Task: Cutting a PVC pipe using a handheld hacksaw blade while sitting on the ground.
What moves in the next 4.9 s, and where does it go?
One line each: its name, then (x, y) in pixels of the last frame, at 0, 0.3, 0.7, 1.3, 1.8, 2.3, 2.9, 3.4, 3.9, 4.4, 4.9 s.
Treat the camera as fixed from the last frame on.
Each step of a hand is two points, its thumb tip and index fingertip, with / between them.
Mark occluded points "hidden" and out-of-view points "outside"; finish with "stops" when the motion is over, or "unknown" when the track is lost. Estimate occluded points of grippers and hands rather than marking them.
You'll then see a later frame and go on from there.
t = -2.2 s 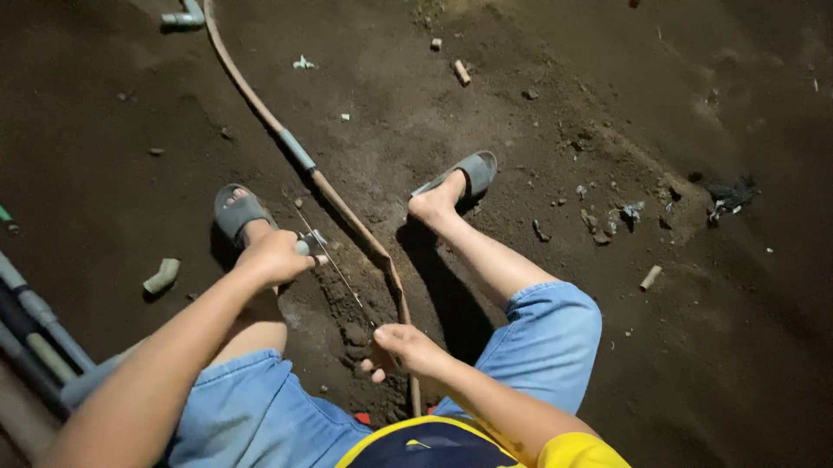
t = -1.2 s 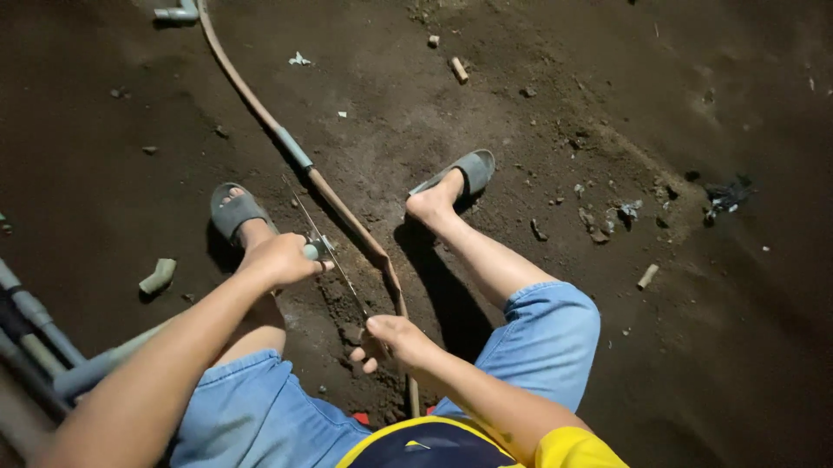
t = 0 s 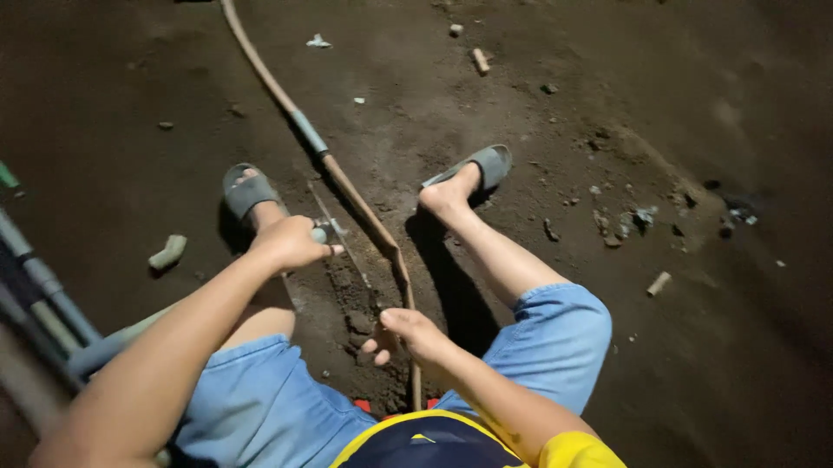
grey PVC pipe with elbow fitting: (150, 322) (166, 310) (173, 320) (153, 315) (149, 313) (155, 308) (145, 318) (148, 308) (145, 312) (147, 318) (129, 332)
right hand: (383, 314)/(382, 331) (389, 319)/(392, 335) (400, 318)/(404, 331) (397, 316)/(395, 329) (400, 322)/(399, 338) (394, 307)/(394, 324) (391, 319)/(390, 333) (382, 321)/(381, 334) (381, 307)/(380, 326) (381, 307)/(380, 330) (386, 318)/(389, 332)

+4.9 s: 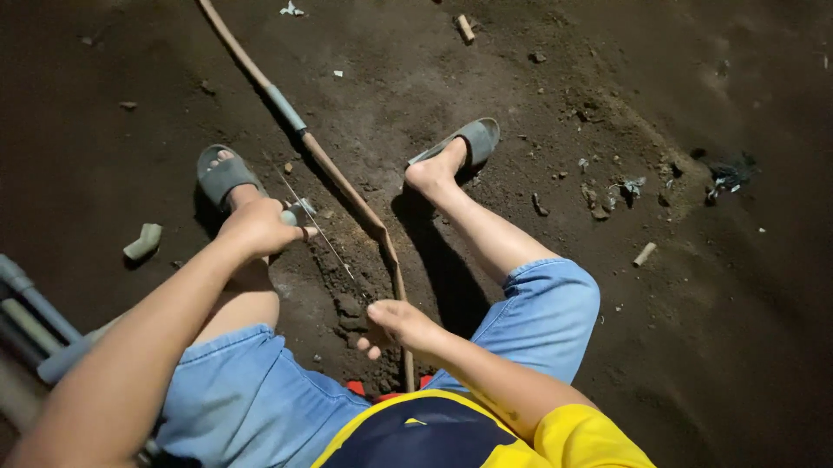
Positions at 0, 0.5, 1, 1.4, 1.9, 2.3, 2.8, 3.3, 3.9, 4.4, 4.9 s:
grey PVC pipe with elbow fitting: (96, 335) (116, 320) (99, 332) (144, 301) (159, 299) (149, 310) (126, 328) (160, 294) (98, 347) (58, 387) (71, 366)
hacksaw blade with taped handle: (332, 250) (337, 237) (325, 224) (329, 225) (323, 209) (326, 227) (327, 234) (325, 233) (325, 240) (324, 244) (322, 249)
left hand: (311, 238)/(283, 230) (314, 237)/(292, 223) (311, 224)/(283, 214) (306, 224)/(286, 218) (315, 227)/(299, 221) (318, 235)/(294, 227) (305, 228)/(281, 222) (314, 243)/(299, 231) (294, 233)/(275, 220) (281, 226)/(263, 216) (287, 236)/(264, 221)
right hand: (370, 308)/(373, 321) (365, 301)/(358, 306) (387, 312)/(359, 255) (388, 311)/(361, 257) (374, 296)/(357, 244) (372, 306)/(356, 254) (383, 328)/(362, 267) (374, 312)/(357, 260) (387, 325)/(358, 267) (386, 330)/(356, 273) (388, 345)/(356, 282)

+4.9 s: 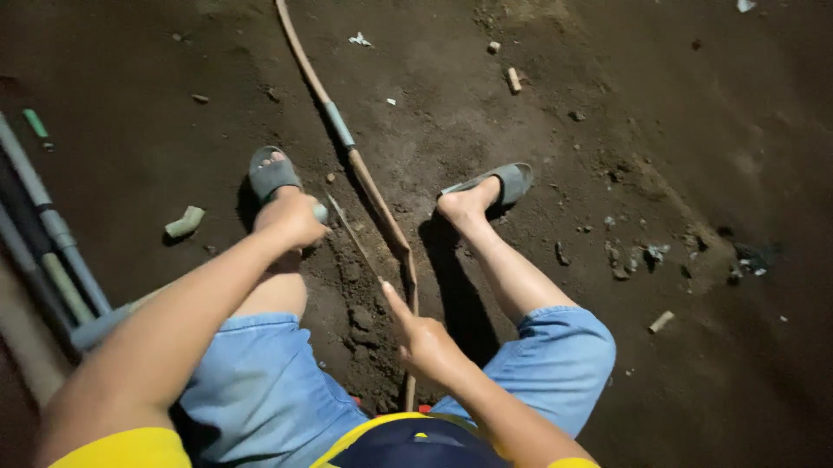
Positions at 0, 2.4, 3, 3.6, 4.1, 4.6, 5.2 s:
grey PVC pipe with elbow fitting: (117, 316) hidden hidden (323, 175) (210, 232) (180, 241) (220, 233)
hacksaw blade with taped handle: (359, 247) hidden (354, 220) (362, 206) (368, 199) (361, 203) (361, 206)
right hand: (407, 351)/(386, 284) (395, 249)/(383, 205) (386, 275)/(367, 229) (406, 290)/(389, 237) (407, 287)/(388, 230) (401, 284)/(384, 231) (397, 285)/(380, 234)

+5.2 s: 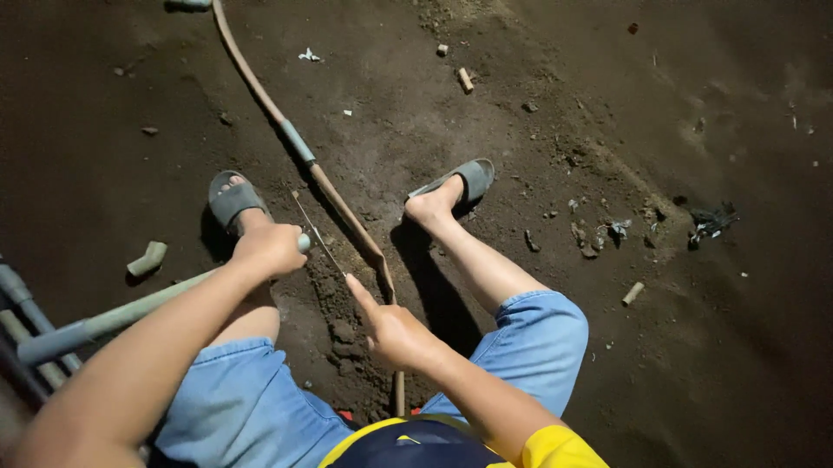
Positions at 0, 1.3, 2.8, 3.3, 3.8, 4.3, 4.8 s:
grey PVC pipe with elbow fitting: (163, 298) (170, 295) (129, 333) (139, 327) (145, 320) stops
hacksaw blade with taped handle: (325, 247) (400, 212) (364, 215) (349, 217) (344, 219) (341, 220) (336, 217)
left hand: (305, 259)/(292, 246) (329, 209)/(323, 199) (332, 220)/(320, 220) (337, 235)/(319, 216) (330, 238)/(317, 226) (330, 252)/(315, 239) (328, 260)/(312, 248)
right hand: (377, 333)/(351, 277) (422, 306)/(420, 262) (415, 309)/(405, 261) (401, 299)/(384, 254) (395, 303)/(379, 255) (392, 318)/(370, 256) (384, 308)/(360, 252)

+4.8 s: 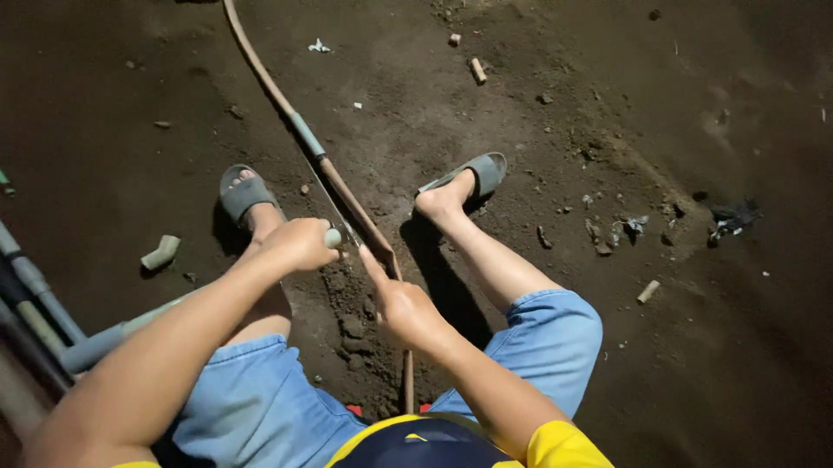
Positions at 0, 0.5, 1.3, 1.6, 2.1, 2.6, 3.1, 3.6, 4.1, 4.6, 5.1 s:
grey PVC pipe with elbow fitting: (156, 313) (157, 313) (85, 378) (109, 347) (90, 380) (127, 342) (116, 350) (308, 225) (306, 219) (110, 345) (117, 339)
hacksaw blade with taped handle: (341, 214) (342, 217) (340, 222) (337, 214) (345, 235) (348, 219) (348, 232) (350, 252) (348, 251) (351, 254) (353, 246)
left hand: (334, 257)/(319, 246) (345, 259)/(324, 245) (323, 238)/(306, 229) (333, 241)/(316, 232) (323, 239)/(304, 227) (335, 242)/(320, 227) (329, 243)/(309, 234) (322, 246)/(299, 236) (322, 241)/(297, 231) (324, 247)/(302, 239) (328, 248)/(308, 240)
right hand: (390, 306)/(366, 250) (387, 305)/(369, 251) (398, 325)/(373, 261) (395, 314)/(370, 255) (398, 326)/(374, 267) (404, 317)/(382, 260) (391, 294)/(378, 268) (388, 301)/(372, 308) (392, 304)/(381, 316) (386, 304)/(377, 318) (385, 308)/(377, 320)

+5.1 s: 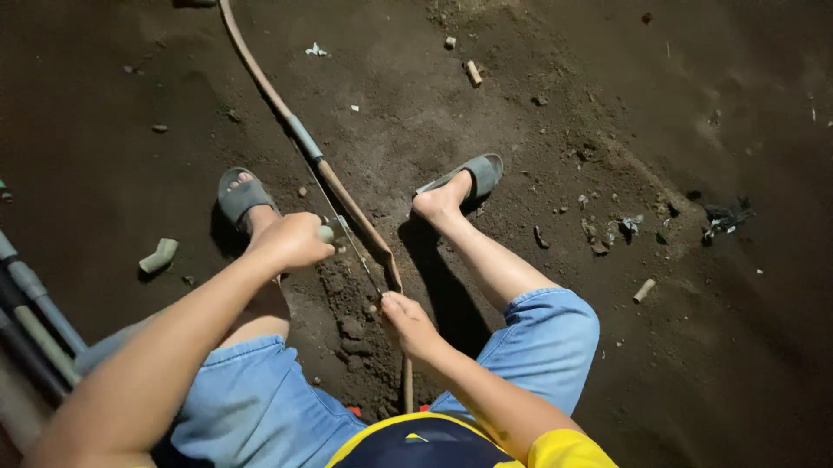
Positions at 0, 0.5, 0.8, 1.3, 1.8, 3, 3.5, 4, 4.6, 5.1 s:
grey PVC pipe with elbow fitting: (120, 338) (306, 219) (318, 227) (112, 352) (112, 342) (117, 343) (109, 353) (106, 351) (123, 342) (110, 347)
hacksaw blade with taped handle: (354, 247) (353, 258) (356, 257) (351, 265) (349, 253) (351, 250) (351, 258) (355, 267) (355, 256) (352, 255)
right hand: (386, 309)/(378, 321) (390, 316)/(382, 324) (390, 311)/(384, 325) (387, 315)/(388, 337) (387, 306)/(392, 330) (385, 314)/(378, 328) (388, 318)/(385, 339) (393, 327)/(386, 344) (389, 318)/(387, 339) (387, 311)/(387, 333)

